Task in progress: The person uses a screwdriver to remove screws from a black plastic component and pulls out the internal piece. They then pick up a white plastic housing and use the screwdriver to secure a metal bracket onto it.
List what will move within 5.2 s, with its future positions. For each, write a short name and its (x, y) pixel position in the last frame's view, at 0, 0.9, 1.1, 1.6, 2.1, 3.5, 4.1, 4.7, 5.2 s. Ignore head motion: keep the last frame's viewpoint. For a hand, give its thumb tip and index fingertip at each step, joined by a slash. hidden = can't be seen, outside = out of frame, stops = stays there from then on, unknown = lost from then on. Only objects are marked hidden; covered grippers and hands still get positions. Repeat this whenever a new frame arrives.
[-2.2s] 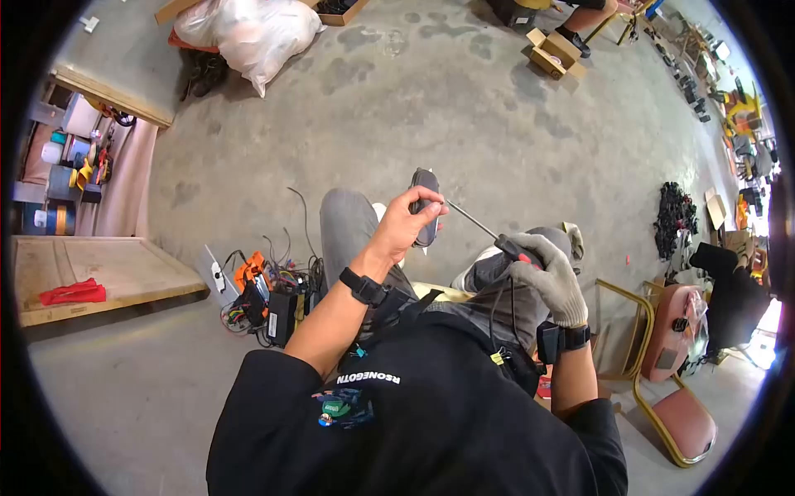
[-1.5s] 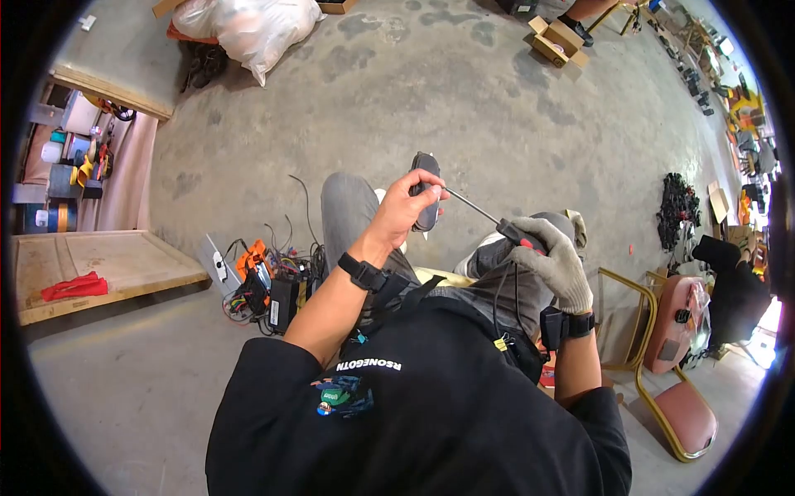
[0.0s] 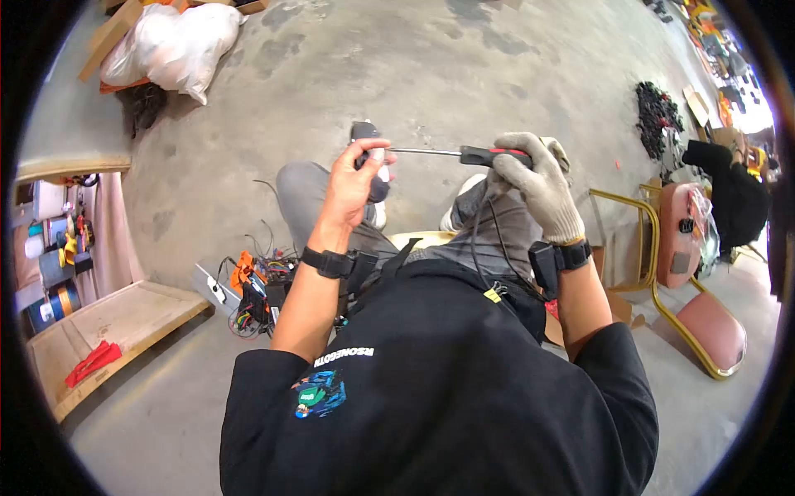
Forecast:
black oval plastic component: (368, 160) (381, 151) (380, 151) (381, 154) (384, 156) stops
left hand: (382, 152)/(388, 145) (393, 174)/(377, 123) (393, 176)/(376, 123) (390, 181)/(379, 124) (388, 183)/(380, 128) (383, 181)/(375, 126) stops
right hand: (504, 161)/(500, 149) (505, 153)/(504, 139) (505, 154)/(503, 139) (510, 158)/(515, 128) (503, 153)/(506, 137) (494, 162)/(493, 146) (493, 163)/(492, 147) (491, 161)/(490, 145) (493, 156)/(485, 153)

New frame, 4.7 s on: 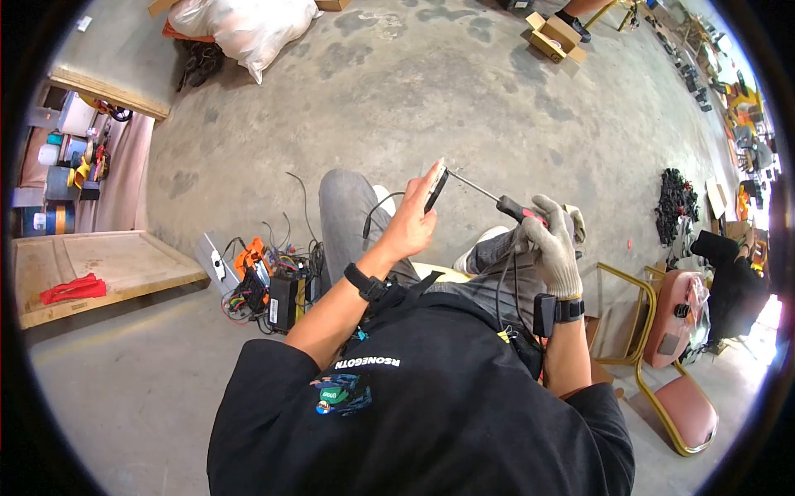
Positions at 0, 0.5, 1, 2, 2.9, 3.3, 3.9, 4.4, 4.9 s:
black oval plastic component: (436, 188) (434, 192) (400, 179) (390, 192) (394, 191) (398, 192) (417, 188) stops
screwdriver with black and red handle: (501, 202) (500, 203) (512, 185) (485, 192) (485, 184) (490, 165) (494, 206) stops
left hand: (429, 213)/(439, 161) (428, 214)/(438, 163) (405, 197)/(401, 168) (398, 196)/(397, 183) (399, 190)/(398, 176) (404, 190)/(409, 174) (426, 183)/(433, 180) (429, 188)/(433, 186) (433, 191)/(434, 191)
right hand: (531, 217)/(531, 203) (534, 213)/(525, 209) (536, 196)/(528, 196) (486, 189)/(493, 198) (492, 184)/(496, 188) (511, 170)/(507, 169) (530, 221)/(521, 207) (532, 218)/(522, 208) (534, 225)/(527, 207)

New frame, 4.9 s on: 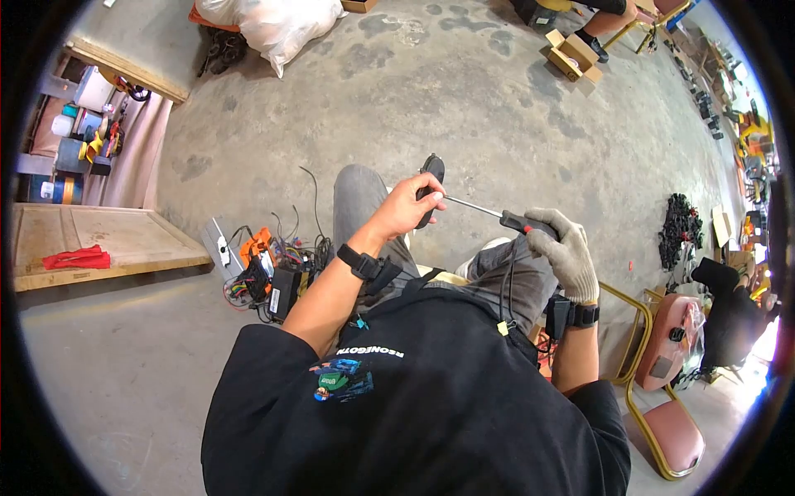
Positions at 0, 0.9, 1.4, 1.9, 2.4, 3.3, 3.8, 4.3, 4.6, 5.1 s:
left hand: (442, 195)/(443, 195) (435, 203)/(433, 163) (437, 204)/(429, 161) (442, 207)/(432, 163) (437, 211)/(433, 162) (433, 217)/(432, 165) stops
right hand: (536, 235)/(531, 218) (532, 227)/(533, 210) (532, 233)/(532, 211) (536, 223)/(540, 206) (537, 218)/(543, 201) (534, 222)/(544, 200) (534, 226)/(538, 207) (537, 217)/(542, 202) (532, 218)/(534, 207) (532, 219)/(530, 209)

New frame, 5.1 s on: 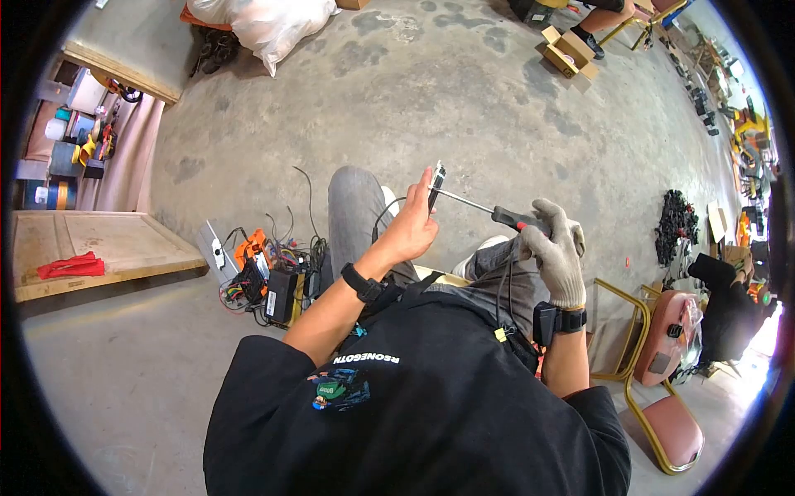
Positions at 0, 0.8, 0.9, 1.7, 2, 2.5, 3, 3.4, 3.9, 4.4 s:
black oval plastic component: (436, 187) (431, 185) (418, 184) (418, 187) (419, 187) (425, 176) (419, 178) (429, 172) (424, 181) (435, 188)
screwdriver with black and red handle: (494, 213) (492, 201) (505, 183) (482, 196) (480, 196) (486, 183) (506, 174) (505, 207) (505, 217) (510, 222)
left hand: (429, 220)/(427, 168) (422, 212)/(421, 166) (416, 206)/(410, 168) (420, 192)/(419, 178) (420, 196)/(413, 177) (430, 189)/(428, 164) (429, 184)/(434, 178) (443, 190)/(442, 187) (435, 195)/(436, 197) (439, 206)/(439, 208)
right hand: (534, 221)/(531, 210) (531, 195)/(520, 204) (536, 181)/(528, 190) (483, 194)/(488, 204) (482, 192)/(487, 203) (493, 182)/(496, 187) (535, 188)/(531, 176) (539, 224)/(537, 206) (540, 238)/(538, 218) (546, 242)/(544, 220)

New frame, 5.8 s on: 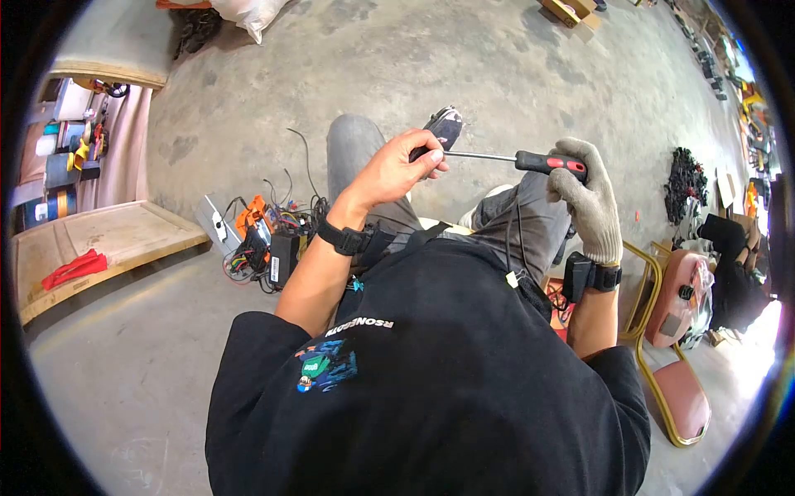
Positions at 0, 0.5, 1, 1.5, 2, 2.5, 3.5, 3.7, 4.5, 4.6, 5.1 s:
black oval plastic component: (436, 136) (430, 132) (430, 141) (426, 137) (427, 138) (428, 141) (429, 156) (429, 166) (441, 191) stops
screwdriver with black and red handle: (517, 159) (521, 151) (519, 152) (510, 158) (509, 159) (508, 160) (513, 183) (514, 203) (517, 237) stops
left hand: (442, 154)/(441, 159) (430, 143)/(433, 112) (407, 139)/(429, 116) (410, 144)/(424, 116) (412, 144)/(431, 118) (415, 146)/(429, 122) (421, 165)/(425, 134) (421, 178)/(426, 143) (432, 201)/(440, 165) (432, 203)/(441, 166) (431, 209)/(440, 168)
right hand: (561, 165)/(561, 149) (564, 165)/(565, 150) (563, 167)/(564, 149) (557, 170)/(559, 150) (553, 169)/(558, 150) (553, 171)/(558, 151) (559, 201)/(563, 178) (560, 227)/(563, 201) (560, 264)/(566, 234) stops

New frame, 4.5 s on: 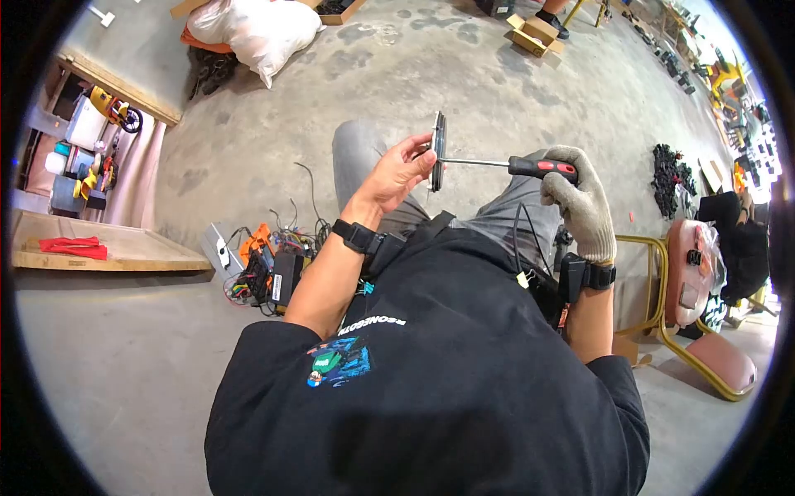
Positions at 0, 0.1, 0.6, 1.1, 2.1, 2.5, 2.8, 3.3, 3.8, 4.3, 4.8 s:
black oval plastic component: (439, 151) (439, 154) (437, 154) (438, 156) (440, 159) (441, 159) (441, 159) (441, 160) (442, 160) (441, 164) (441, 169)
screwdriver with black and red handle: (509, 165) (510, 167) (507, 176) (508, 179) (510, 187) (509, 187) (509, 184) (509, 186) (509, 186) (511, 184) (516, 188)
left hand: (432, 151)/(435, 137) (432, 154)/(436, 138) (431, 157)/(436, 140) (435, 160)/(436, 141) (440, 162)/(438, 142) (441, 164)/(438, 143) (441, 165)/(438, 144) (441, 166)/(439, 144) (441, 166)/(439, 145) (442, 170)/(438, 148) (443, 176)/(439, 151)
right hand: (553, 176)/(550, 156) (553, 178)/(551, 160) (550, 185)/(548, 167) (549, 194)/(549, 171) (551, 197)/(551, 177) (554, 191)/(550, 178) (551, 191)/(551, 174) (553, 191)/(551, 178) (552, 195)/(552, 175) (552, 195)/(555, 176) (549, 205)/(547, 182)

